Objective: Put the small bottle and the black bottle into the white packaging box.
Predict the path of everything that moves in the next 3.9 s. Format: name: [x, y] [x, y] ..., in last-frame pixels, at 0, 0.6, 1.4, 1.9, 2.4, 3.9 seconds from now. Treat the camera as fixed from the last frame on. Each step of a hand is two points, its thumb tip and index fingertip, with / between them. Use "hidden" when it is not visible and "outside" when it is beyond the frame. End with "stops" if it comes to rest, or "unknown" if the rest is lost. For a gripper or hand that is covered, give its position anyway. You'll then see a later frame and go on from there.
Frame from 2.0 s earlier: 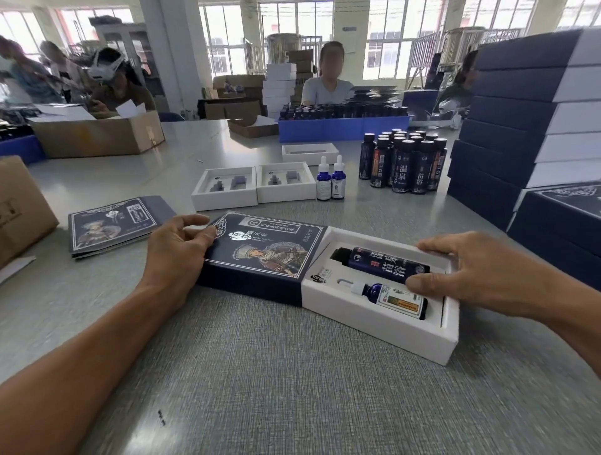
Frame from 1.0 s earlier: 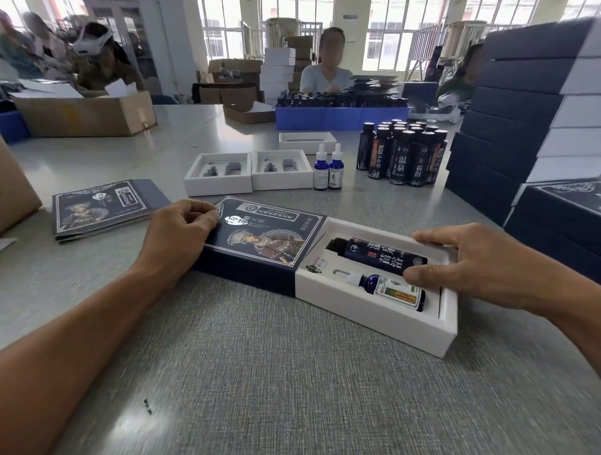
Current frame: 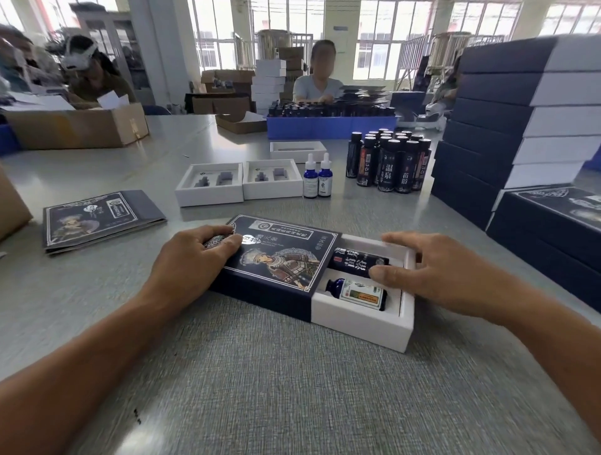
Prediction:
white packaging tray: [346, 283] [344, 283] [332, 283] [329, 283] [328, 281] hidden
left hand: [237, 235]/[235, 226] [241, 236]/[239, 226] [241, 235]/[239, 225] [241, 235]/[240, 225] [243, 239]/[242, 228] [255, 242]/[247, 218]
right hand: [369, 276]/[373, 233] [400, 321]/[377, 240] [335, 306]/[339, 256] [328, 304]/[336, 252] [320, 301]/[330, 249] [330, 289]/[341, 237]

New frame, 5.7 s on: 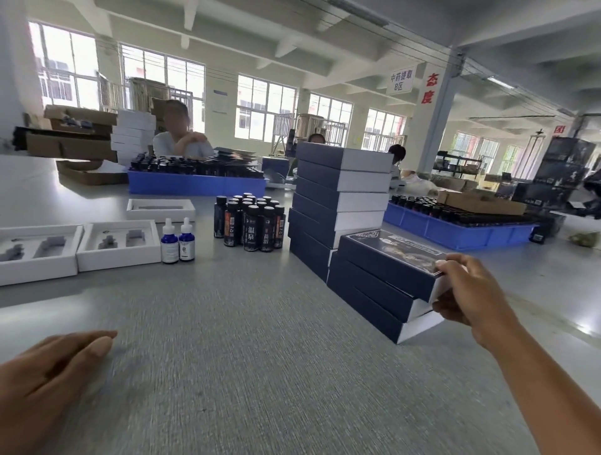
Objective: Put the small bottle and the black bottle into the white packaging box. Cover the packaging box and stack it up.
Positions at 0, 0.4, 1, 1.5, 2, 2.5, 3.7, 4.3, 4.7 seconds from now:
navy printed box sleeve: [393, 260] [394, 257] [274, 277] stops
white packaging tray: [34, 253] [34, 253] [34, 253] [34, 253] [34, 253] [19, 264] [146, 340] [147, 338] [151, 343]
small blue dropper bottle: [187, 244] [187, 244] [187, 244] [187, 244] [187, 244] [187, 244] [187, 244] [202, 268] [259, 312]
right hand: [441, 261]/[440, 258] [430, 254]/[430, 256] [439, 247]/[447, 248] [203, 320]/[217, 325] [202, 322]/[216, 327] [201, 314]/[215, 320] [176, 268]/[205, 238] [198, 285]/[201, 267] [268, 338]/[252, 310]

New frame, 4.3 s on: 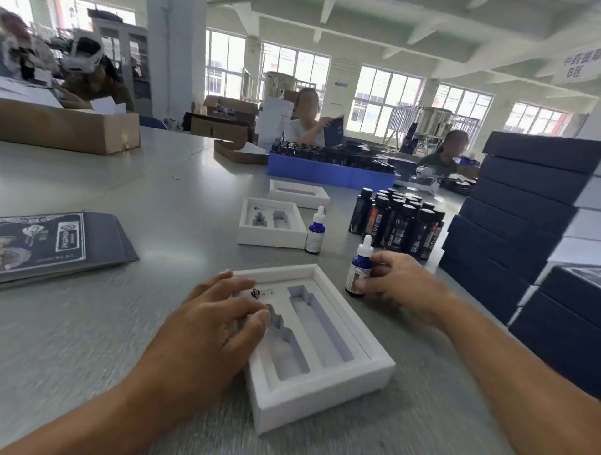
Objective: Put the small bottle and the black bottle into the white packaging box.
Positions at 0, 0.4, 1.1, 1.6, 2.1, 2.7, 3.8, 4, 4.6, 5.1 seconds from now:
white packaging tray: [305, 338] [302, 339] [312, 364] [321, 367] [328, 365] [330, 365] [330, 367] [331, 365] [331, 365] [324, 364]
small blue dropper bottle: [360, 270] [449, 353] [436, 342] [448, 331] [331, 379] [313, 403] [312, 400] stops
left hand: [270, 310]/[281, 319] [270, 327]/[286, 321] [291, 368]/[302, 350] [292, 361]/[302, 347] [270, 336]/[276, 310] [271, 337]/[282, 322] [273, 341]/[283, 324] [273, 341]/[281, 323] [272, 340]/[281, 325] [271, 341]/[281, 329]
right hand: [354, 290]/[357, 269] [462, 397]/[437, 347] [430, 381]/[437, 331] [453, 377]/[453, 336] [329, 407]/[328, 351] [343, 432]/[331, 385] [313, 436]/[311, 391] [314, 433]/[306, 402] [323, 430]/[304, 410] [327, 426]/[308, 388]

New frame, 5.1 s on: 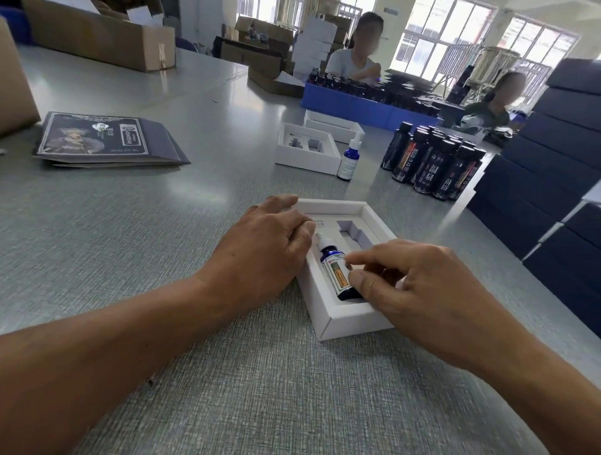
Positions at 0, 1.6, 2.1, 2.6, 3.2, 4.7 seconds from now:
white packaging tray: [345, 265] hidden hidden [371, 236] [356, 264] [350, 264]
black bottle: [453, 174] hidden hidden [451, 184] [375, 242] [369, 254]

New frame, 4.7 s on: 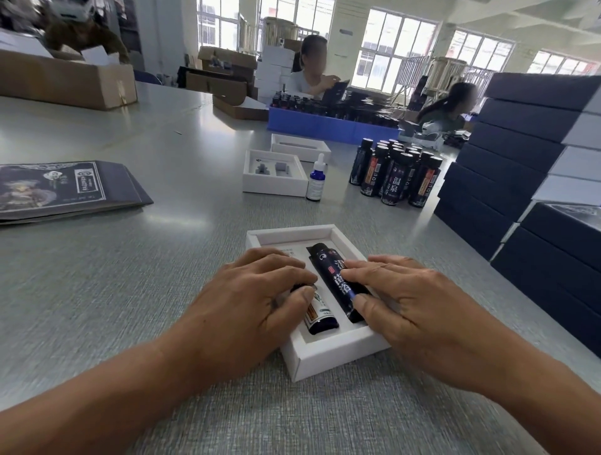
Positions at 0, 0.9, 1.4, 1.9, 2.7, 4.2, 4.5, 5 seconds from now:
white packaging tray: [317, 296] [329, 295] [327, 297] [330, 292] [326, 293] [339, 294] [341, 291] [340, 284]
black bottle: [338, 280] [361, 280] stops
navy printed box sleeve: [64, 188] [64, 188] [64, 188] [64, 188] [140, 208] [225, 247] [227, 244] [253, 247]
left hand: [311, 286]/[324, 273] [312, 287]/[322, 274] [295, 279]/[301, 265] [229, 221]/[217, 194] [175, 240]/[182, 235] [201, 233]/[172, 217] [190, 215]/[175, 195] [228, 249]/[217, 218]
right hand: [358, 296]/[330, 262] [375, 282]/[356, 265] [380, 289]/[361, 266] [374, 293]/[361, 259] [373, 285]/[366, 258] [398, 279]/[390, 276] [398, 276]/[389, 281] [398, 276]/[395, 298]

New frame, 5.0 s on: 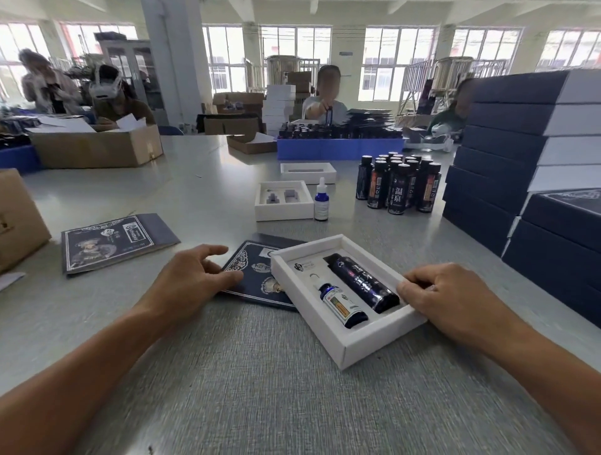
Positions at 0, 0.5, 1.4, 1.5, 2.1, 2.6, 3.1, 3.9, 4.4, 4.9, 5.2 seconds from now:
white packaging tray: [346, 296] [399, 291] [402, 293] [401, 293] [392, 293] [390, 294] [385, 289] [377, 326] [378, 324] [369, 322] [335, 331]
navy printed box sleeve: [263, 270] [267, 265] [259, 264] [252, 269] [250, 271] [247, 269] [244, 264] [258, 275] [262, 277] [265, 275] [256, 265]
left hand: [243, 275]/[232, 249] [224, 263]/[218, 240] [204, 232]/[203, 227] [200, 238]/[197, 232] [201, 244]/[198, 237] [195, 245]/[194, 237] [191, 242]/[191, 234] [223, 250]/[220, 242] [228, 251]/[223, 241] [227, 247]/[216, 239] [233, 247]/[216, 236]
right hand: [397, 282]/[398, 303] [453, 274]/[446, 287] [451, 272]/[447, 283] [450, 270]/[446, 283] [443, 272]/[437, 282] [440, 276]/[436, 287] [435, 275]/[429, 286] [417, 285]/[403, 281] [416, 286]/[403, 279] [411, 282]/[400, 283] [390, 292]/[386, 301]

